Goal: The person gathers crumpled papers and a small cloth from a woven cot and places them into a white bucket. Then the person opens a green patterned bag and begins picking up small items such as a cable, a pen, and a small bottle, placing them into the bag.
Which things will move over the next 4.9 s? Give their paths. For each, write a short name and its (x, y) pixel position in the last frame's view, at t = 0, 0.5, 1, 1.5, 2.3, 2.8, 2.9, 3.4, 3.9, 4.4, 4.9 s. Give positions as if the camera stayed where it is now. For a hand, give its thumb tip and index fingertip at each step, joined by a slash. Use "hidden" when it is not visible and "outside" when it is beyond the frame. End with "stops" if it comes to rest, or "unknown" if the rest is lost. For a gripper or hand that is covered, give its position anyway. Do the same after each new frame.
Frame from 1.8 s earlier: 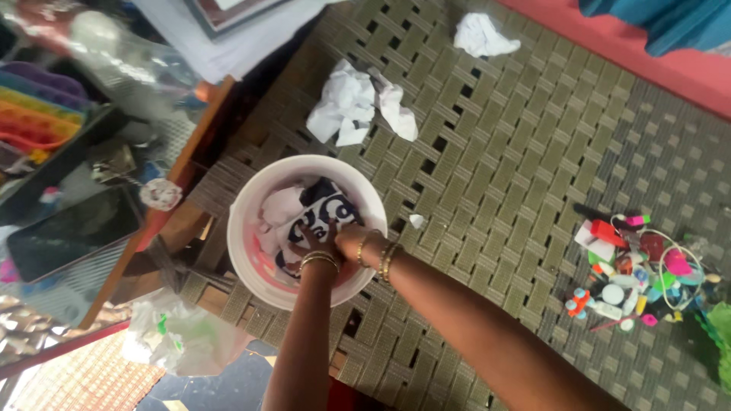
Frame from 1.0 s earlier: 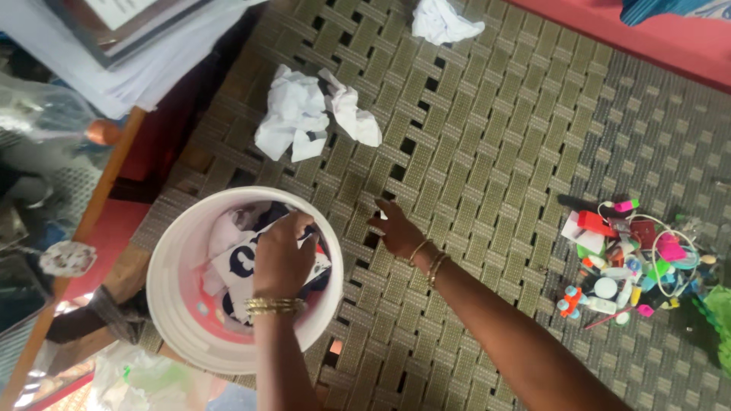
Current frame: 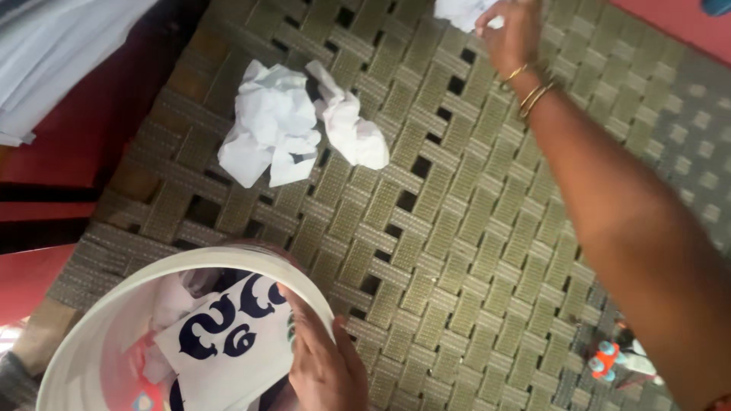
white plastic bucket: (194, 348) (214, 349) (225, 364) (224, 357) (233, 400) (214, 395) (217, 389) (232, 378) (240, 367) (234, 365) (242, 395)
small white paper scrap: (496, 22) (466, 68) hidden hidden hidden hidden hidden hidden hidden hidden hidden
crumpled white paper: (463, 11) (473, 25) (282, 206) (239, 330) (257, 307) stops
bunch of crumpled white paper and cloth: (283, 122) (283, 122) (283, 122) (283, 122) (273, 140) (291, 134) (298, 137) (326, 158) (307, 188) (347, 174) (290, 244)
left hand: (333, 323)/(279, 291) (346, 305)/(295, 275) (343, 297)/(300, 273) (352, 336)/(319, 301) (165, 311)/(152, 286) (147, 299)/(148, 272) (149, 298)/(151, 273) (170, 290)/(169, 272) (175, 276)/(170, 264) (168, 279)/(164, 275) (163, 311)/(156, 272)
right hand: (482, 29)/(484, 29) (463, 56)/(465, 56) (320, 281)/(317, 238) (258, 348)/(228, 327) (291, 197)/(266, 107) (314, 150)/(297, 126) (314, 152)/(306, 135) (336, 189)/(344, 165) (332, 197)/(325, 187) (353, 196)/(354, 186) (310, 290)/(313, 294)

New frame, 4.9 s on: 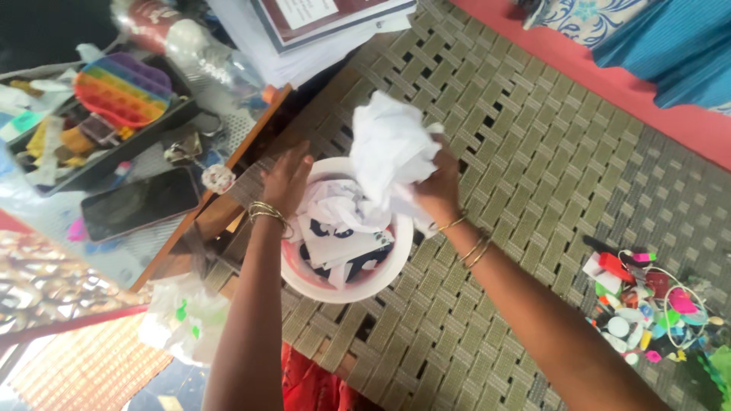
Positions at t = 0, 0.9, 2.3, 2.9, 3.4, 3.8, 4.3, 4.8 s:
white plastic bucket: (342, 232) (329, 242) (329, 242) (329, 242) (311, 251) (319, 255) (330, 290) (302, 354)
bunch of crumpled white paper and cloth: (391, 148) (324, 234) (333, 233) (339, 258) (338, 281) stops
left hand: (310, 161)/(305, 142) (342, 288)/(301, 228) (346, 278)/(334, 255) (302, 266)/(305, 245) (263, 295)/(220, 261) (275, 298)/(249, 280) (283, 331)/(257, 318) outside
right hand: (407, 167)/(414, 160) (358, 248)/(326, 206) (361, 254)/(354, 244) (359, 254)/(348, 233) (384, 240)/(381, 214) (390, 263)/(393, 231) (399, 285)/(392, 258) (370, 324)/(358, 295)

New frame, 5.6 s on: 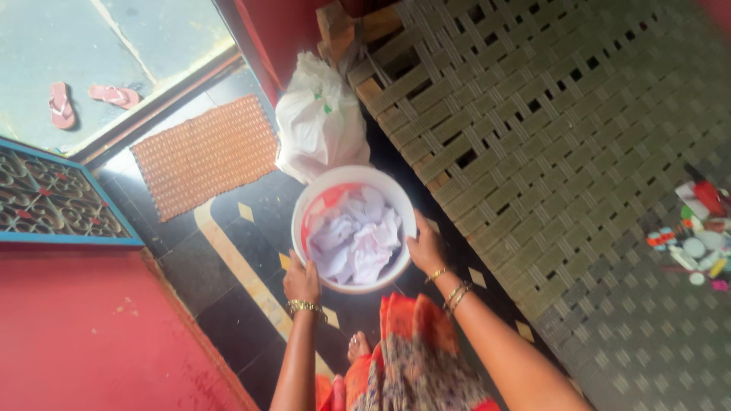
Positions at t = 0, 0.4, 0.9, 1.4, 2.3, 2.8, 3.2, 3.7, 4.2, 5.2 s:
white plastic bucket: (354, 229) (351, 216) (358, 202) (364, 185) (368, 157) (386, 231) stops
left hand: (311, 260)/(293, 248) (309, 244)/(297, 231) (320, 226)/(307, 214) (329, 209)/(320, 199) (343, 196)/(327, 183) (358, 237)/(354, 222) (432, 328)/(438, 305) (574, 410)/(596, 394) outside (650, 393)/(662, 384)
right hand: (409, 237)/(415, 209) (400, 226)/(406, 200) (400, 216)/(408, 191) (407, 198)/(416, 177) (381, 206)/(377, 196) (376, 250)/(367, 231) (459, 337)/(456, 321) outside outside outside

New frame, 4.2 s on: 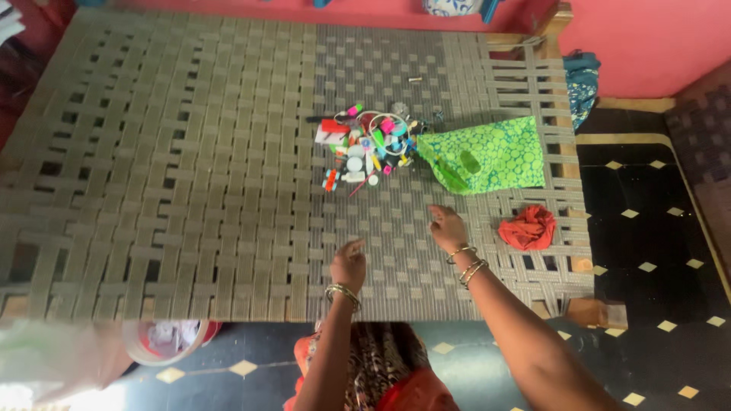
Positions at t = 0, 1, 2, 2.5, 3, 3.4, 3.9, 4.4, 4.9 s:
green patterned bag: (484, 156) (482, 175) (457, 187) (444, 200) (315, 178) (245, 144) (249, 155) (237, 143) (228, 131)
small bright green plastic piece: (378, 138) (378, 138) (378, 138) (378, 138) (378, 138) (378, 138) (378, 138) (378, 138) (362, 118)
left hand: (358, 255)/(361, 241) (357, 208)/(358, 198) (429, 178)/(418, 170) (415, 199)/(396, 173) (293, 157)/(267, 119) (241, 138)/(236, 97) (275, 150)/(268, 109) (278, 135)/(264, 93) (274, 127)/(263, 86)
right hand: (433, 220)/(431, 205) (444, 179)/(439, 163) (466, 158)/(459, 147) (481, 142)/(469, 124) (373, 137)/(363, 107) (298, 148)/(291, 106) (352, 157)/(347, 148) (374, 125)/(370, 116) (363, 125)/(363, 113)

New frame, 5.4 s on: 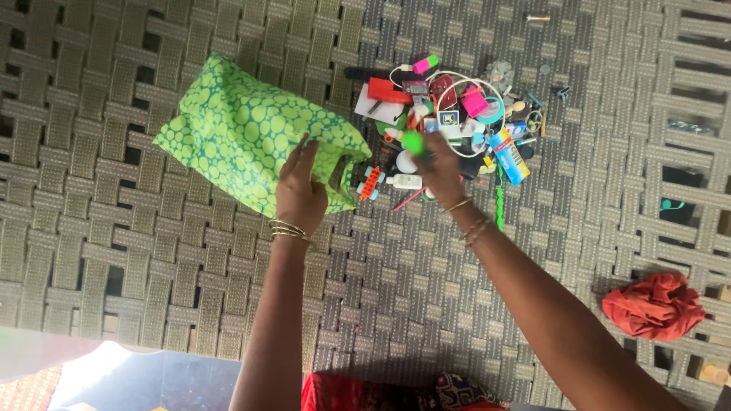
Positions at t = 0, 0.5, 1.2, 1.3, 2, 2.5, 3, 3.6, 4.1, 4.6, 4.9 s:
green patterned bag: (260, 137) (259, 128) (271, 144) (275, 147) (303, 160) (309, 152) stops
orange toy with blue wheels: (370, 183) (370, 190) (431, 174) (406, 176) hidden hidden hidden hidden hidden hidden hidden
small bright green plastic piece: (412, 143) (364, 184) (422, 145) (402, 146) hidden hidden hidden hidden hidden hidden hidden
small yellow and white piece: (436, 170) (436, 170) (436, 170) (436, 170) (437, 165) (438, 161) (436, 180) (457, 167) (506, 155) (490, 159) (467, 158)
left hand: (308, 182)/(314, 140) (304, 188)/(311, 127) (316, 198)/(309, 129) (318, 197)/(312, 129) (290, 188)/(249, 119) (314, 184)/(276, 113) (314, 185)/(279, 117) (309, 190)/(271, 120) (308, 190)/(271, 119) (313, 189)/(277, 118) (322, 190)/(287, 120)
right hand: (409, 154)/(414, 139) (377, 186)/(358, 173) (436, 171)/(403, 161) (408, 172)/(382, 163) (357, 148)/(339, 137) (446, 162)/(443, 148) (441, 185)/(439, 173) (454, 164)/(450, 165) (503, 154)/(508, 151) (481, 162)/(496, 162) (473, 163)/(471, 159)

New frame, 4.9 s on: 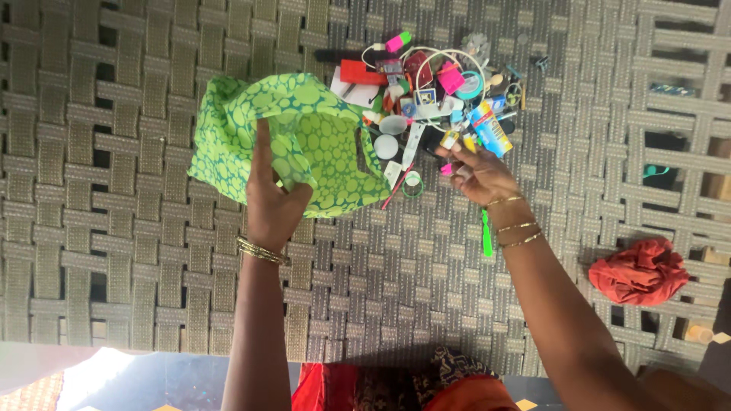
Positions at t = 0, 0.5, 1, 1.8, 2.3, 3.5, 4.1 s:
small yellow and white piece: (450, 140) (463, 125) (464, 136) hidden hidden hidden hidden
yellow pencil sharpener: (468, 144) (444, 128) (446, 124) hidden hidden hidden hidden
blue and yellow packet: (490, 129) (490, 129) (490, 129) (490, 129) (480, 135) (477, 154) (456, 151)
green twisted pen: (485, 226) (485, 226) (485, 226) (485, 226) (485, 226) (478, 214) (464, 215)
right hand: (456, 146)/(453, 142) (449, 140)/(439, 116) (471, 111)/(427, 109) (291, 160)/(283, 132) (481, 123)/(484, 110) (473, 174)/(487, 166) (451, 159)/(466, 150)

